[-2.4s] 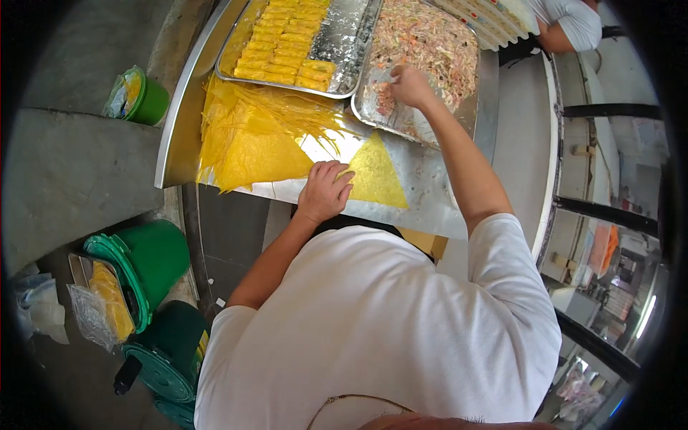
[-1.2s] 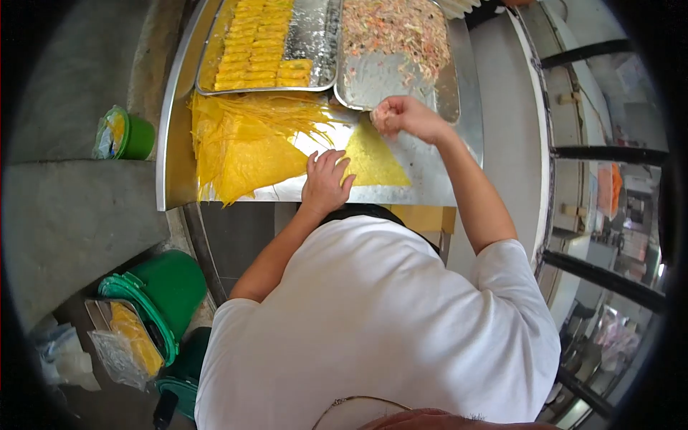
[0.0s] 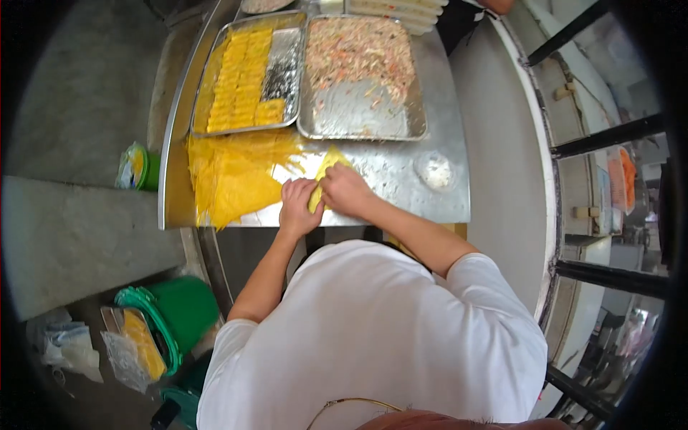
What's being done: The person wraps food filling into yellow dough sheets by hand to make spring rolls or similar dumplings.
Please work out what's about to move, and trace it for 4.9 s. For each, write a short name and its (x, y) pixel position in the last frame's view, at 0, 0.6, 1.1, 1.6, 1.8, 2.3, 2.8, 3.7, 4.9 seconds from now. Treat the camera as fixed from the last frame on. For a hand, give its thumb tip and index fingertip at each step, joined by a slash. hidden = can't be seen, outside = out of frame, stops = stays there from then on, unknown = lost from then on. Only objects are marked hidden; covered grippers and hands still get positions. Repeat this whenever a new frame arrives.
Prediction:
yellow dough sheet (spring roll wrapper): (331, 172) (332, 181) (334, 182) (336, 184) stops
left hand: (322, 202)/(316, 183) (321, 203)/(315, 184) (317, 201)/(315, 187) (315, 198)/(311, 183) (315, 198)/(311, 183) (311, 202)/(307, 190) (321, 207)/(313, 206) (332, 170)/(312, 155) (323, 201)/(314, 199)
right hand: (326, 195)/(329, 189) (344, 181)/(341, 178) (353, 184)/(349, 181) (357, 175)/(350, 160) (368, 150)/(368, 126) (376, 194)/(379, 186) (367, 200)/(369, 199) (361, 202)/(364, 200) (361, 201)/(362, 198)

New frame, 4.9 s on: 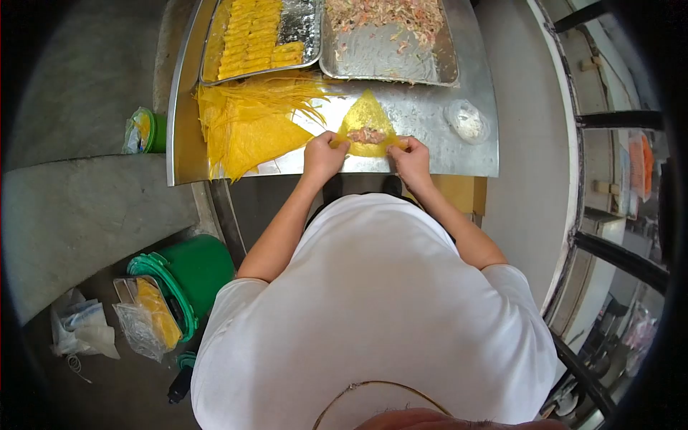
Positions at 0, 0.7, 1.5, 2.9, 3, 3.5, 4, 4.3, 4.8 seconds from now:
yellow dough sheet (spring roll wrapper): (367, 129) (367, 132) (369, 147) (368, 136) (366, 136) (368, 132) (373, 132) (376, 136) (377, 141)
left hand: (348, 145)/(338, 144) (366, 159)/(363, 143) (364, 163)/(368, 153) (365, 149)/(365, 138) (364, 145)/(364, 136) (367, 145)/(367, 133) (369, 141)/(369, 127) (372, 144)/(370, 131) (372, 150)/(372, 136)
right hand: (390, 147)/(390, 144) (375, 152)/(373, 142) (381, 165)/(373, 157) (374, 150)/(372, 141) (373, 147)/(371, 138) (376, 141)/(376, 128) (407, 135)/(408, 118) (478, 137)/(471, 119) (478, 134)/(472, 114)

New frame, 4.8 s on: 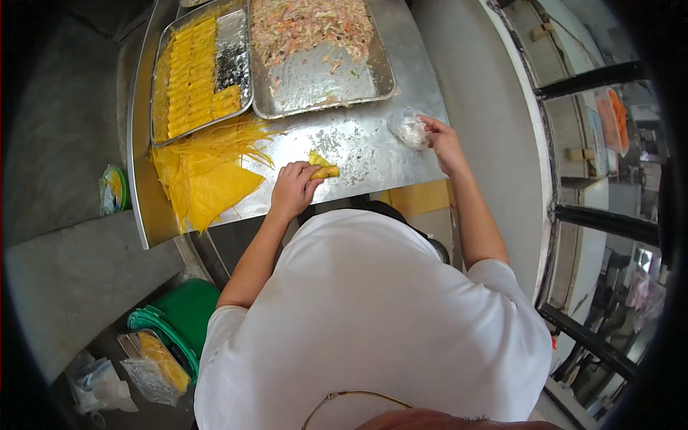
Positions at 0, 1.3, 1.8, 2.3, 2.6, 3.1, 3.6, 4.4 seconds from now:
yellow dough sheet (spring roll wrapper): (324, 171) (322, 172) (322, 171) (321, 173) (316, 172) (313, 165) (310, 154) (306, 150)
left hand: (320, 181)/(317, 167) (319, 181)/(316, 169) (319, 180)/(315, 168) (317, 183)/(313, 171) (315, 182)/(312, 172) (314, 173)/(309, 162) (308, 162)/(305, 152) (232, 184)/(224, 175)
right hand: (427, 138)/(417, 119) (436, 147)/(421, 130) (429, 145)/(419, 123) (336, 151)/(310, 150) (334, 178)/(321, 167) (324, 171)/(317, 159) (320, 161)/(314, 147) (308, 156)/(302, 149)

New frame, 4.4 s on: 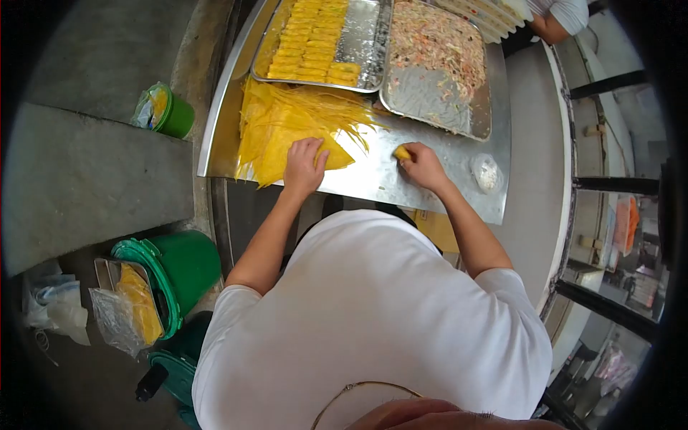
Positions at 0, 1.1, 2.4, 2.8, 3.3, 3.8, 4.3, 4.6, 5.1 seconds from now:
yellow dough sheet (spring roll wrapper): (405, 154) (347, 55) (348, 61) stops
yellow dough sheet (spring roll wrapper): hidden hidden (306, 151) (316, 151) (402, 174) (415, 169) stops
left hand: (327, 152)/(322, 140) (327, 154)/(322, 142) (295, 124)/(289, 119) (320, 131)/(314, 113) (405, 143)/(401, 122) (394, 173)/(400, 162) (383, 180)/(388, 169) stops
right hand: (406, 160)/(401, 151) (349, 52)/(341, 50) (362, 168)/(358, 160) (389, 177)/(388, 160) (428, 183)/(427, 184) (463, 165)/(467, 152) (469, 87)/(468, 81) (458, 96)/(458, 95) (465, 92)/(466, 94)

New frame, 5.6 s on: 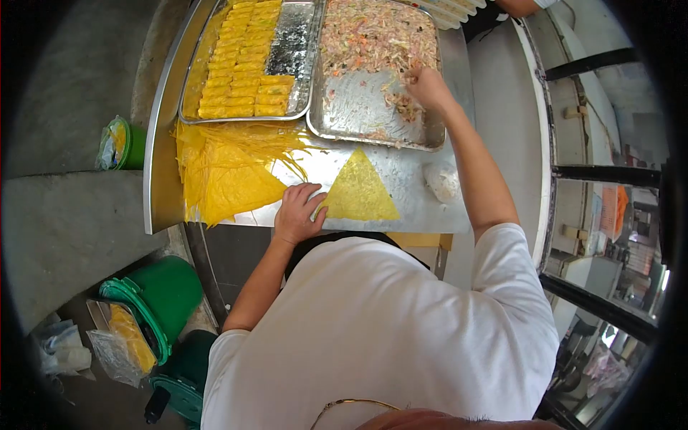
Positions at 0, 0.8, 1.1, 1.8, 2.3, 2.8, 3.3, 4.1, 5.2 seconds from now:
portion of meat and vegetable filling: hidden (369, 129) (357, 131) (352, 201) (357, 203) stops
right hand: (409, 86)/(409, 81) (369, 135)/(368, 136) (359, 136)/(359, 134) (357, 204)/(352, 199) (368, 208)/(368, 202) (377, 203)/(374, 195) (400, 122)/(401, 125) (359, 138)/(354, 139) (375, 204)/(370, 198)

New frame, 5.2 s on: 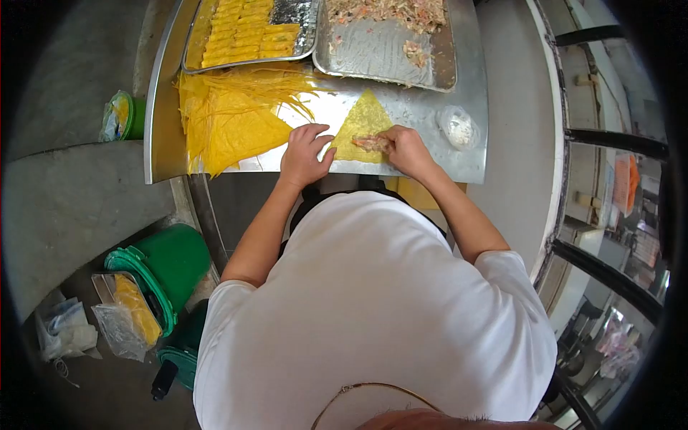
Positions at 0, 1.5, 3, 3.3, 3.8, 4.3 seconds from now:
right hand: (387, 146)/(381, 139) (407, 80)/(401, 80) (386, 142)/(382, 136) (395, 141)/(391, 139) (400, 138)/(395, 133) (394, 138)/(390, 131)

